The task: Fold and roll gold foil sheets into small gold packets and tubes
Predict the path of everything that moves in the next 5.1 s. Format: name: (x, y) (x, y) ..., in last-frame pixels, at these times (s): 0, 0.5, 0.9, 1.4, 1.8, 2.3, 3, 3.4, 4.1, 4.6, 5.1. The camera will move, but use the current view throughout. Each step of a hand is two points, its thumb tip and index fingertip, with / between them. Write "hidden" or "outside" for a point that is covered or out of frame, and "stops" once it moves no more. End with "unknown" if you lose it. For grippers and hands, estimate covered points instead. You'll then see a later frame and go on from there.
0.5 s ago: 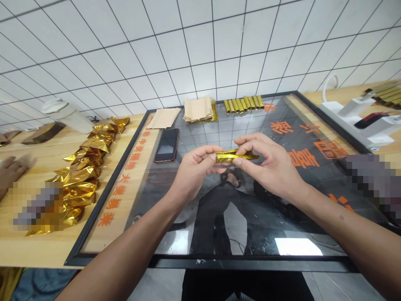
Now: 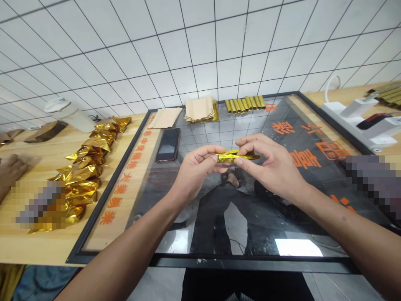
gold foil paper tube: (237, 156) (237, 156) (236, 156) (236, 156) (237, 156) (237, 156) (237, 157) (237, 156) (226, 145) (230, 148) (226, 159)
left hand: (224, 155)/(226, 151) (225, 155)/(226, 151) (225, 155)/(227, 152) (222, 154)/(228, 152) (223, 161)/(228, 153) (223, 156)/(226, 153) (223, 153)/(224, 151) (223, 152)/(224, 151) (211, 144)/(211, 142) (216, 155)/(218, 146) (226, 163)/(229, 154)
right hand: (238, 159)/(239, 158) (238, 159)/(239, 159) (238, 159)/(239, 159) (238, 159)/(238, 160) (239, 159)/(239, 159) (239, 161)/(238, 161) (240, 160)/(239, 161) (239, 160)/(239, 160) (242, 151)/(251, 139) (241, 150)/(245, 147) (234, 164)/(236, 164)

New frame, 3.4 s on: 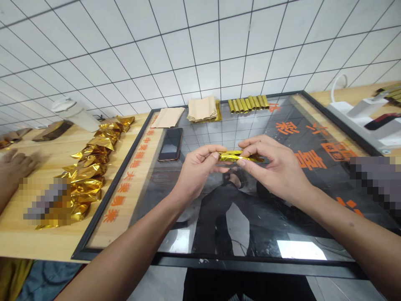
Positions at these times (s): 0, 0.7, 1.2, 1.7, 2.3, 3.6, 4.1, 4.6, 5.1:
gold foil paper tube: (240, 156) (229, 145) (233, 148) (229, 159) (229, 162) (232, 163) (232, 163) (233, 161) (235, 158)
left hand: (226, 153)/(227, 151) (214, 144)/(214, 142) (219, 155)/(221, 146) (229, 163)/(232, 154) (225, 166)/(235, 159) (224, 167)/(234, 166) (226, 167)/(237, 164) (233, 169)/(236, 165) (233, 168)/(233, 163)
right hand: (242, 160)/(243, 161) (245, 151)/(254, 139) (244, 151)/(249, 148) (237, 164)/(239, 165) (237, 163)/(238, 166) (236, 162)/(240, 164) (236, 161)/(240, 161) (236, 162)/(240, 154) (235, 163)/(235, 160)

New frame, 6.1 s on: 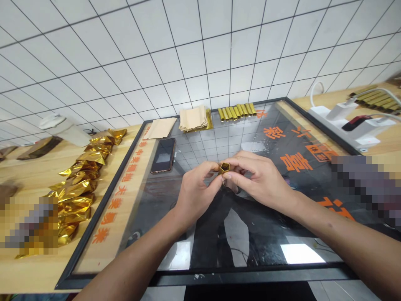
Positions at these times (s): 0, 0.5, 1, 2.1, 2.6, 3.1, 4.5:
right hand: (227, 174)/(220, 170) (226, 174)/(220, 171) (226, 174)/(220, 171) (227, 166)/(227, 155) (229, 164)/(228, 154) (228, 166)/(229, 155) (229, 163)/(237, 159)

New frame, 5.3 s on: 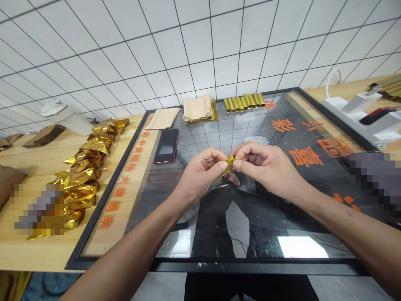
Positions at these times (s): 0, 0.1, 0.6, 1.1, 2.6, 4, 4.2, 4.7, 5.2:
gold foil paper tube: (227, 165) (228, 165) (229, 152) (227, 150) (229, 156) (229, 159) stops
left hand: (233, 162)/(228, 164) (234, 162)/(228, 164) (231, 166)/(224, 150) (224, 156)/(216, 148) (224, 159)/(222, 159) (226, 160)/(222, 159) (225, 161)/(223, 160) (226, 159)/(220, 157) (227, 160)/(223, 165)
right hand: (231, 164)/(239, 165) (231, 163)/(239, 165) (244, 143)/(249, 147) (239, 150)/(243, 139) (234, 158)/(231, 160) (233, 160)/(232, 165) stops

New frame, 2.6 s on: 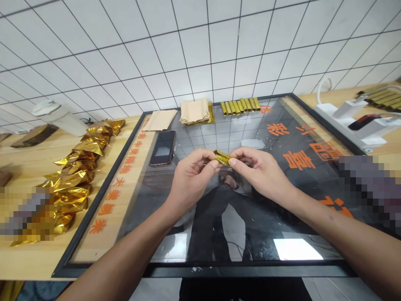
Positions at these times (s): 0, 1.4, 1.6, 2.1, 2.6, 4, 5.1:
right hand: (230, 161)/(227, 163) (229, 163)/(228, 168) (229, 162)/(228, 167) (229, 163)/(228, 168) (229, 163)/(228, 169) (227, 166)/(227, 170) (227, 168)/(226, 174)

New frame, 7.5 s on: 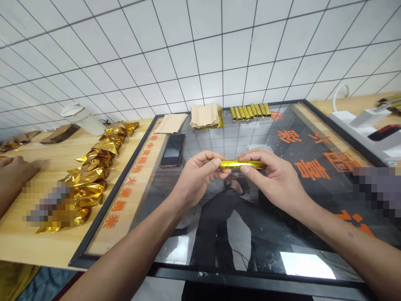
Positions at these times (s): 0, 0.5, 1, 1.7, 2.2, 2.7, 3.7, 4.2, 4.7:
gold foil paper tube: (241, 165) (241, 167) (243, 168) (239, 169) (238, 167) (237, 165) (237, 170) stops
left hand: (227, 159)/(224, 161) (228, 164)/(229, 161) (229, 163)/(235, 162) (231, 167)/(231, 165) (228, 166)/(230, 162) (228, 160)/(224, 166) (229, 166)/(223, 169) (233, 169)/(228, 173) (234, 170)/(231, 173)
right hand: (243, 167)/(240, 164) (243, 172)/(238, 167) (246, 175)/(240, 169) (248, 176)/(240, 169) (250, 175)/(243, 170) (251, 174)/(241, 171) (242, 174)/(236, 170) (243, 171)/(238, 175) (244, 171)/(242, 178)

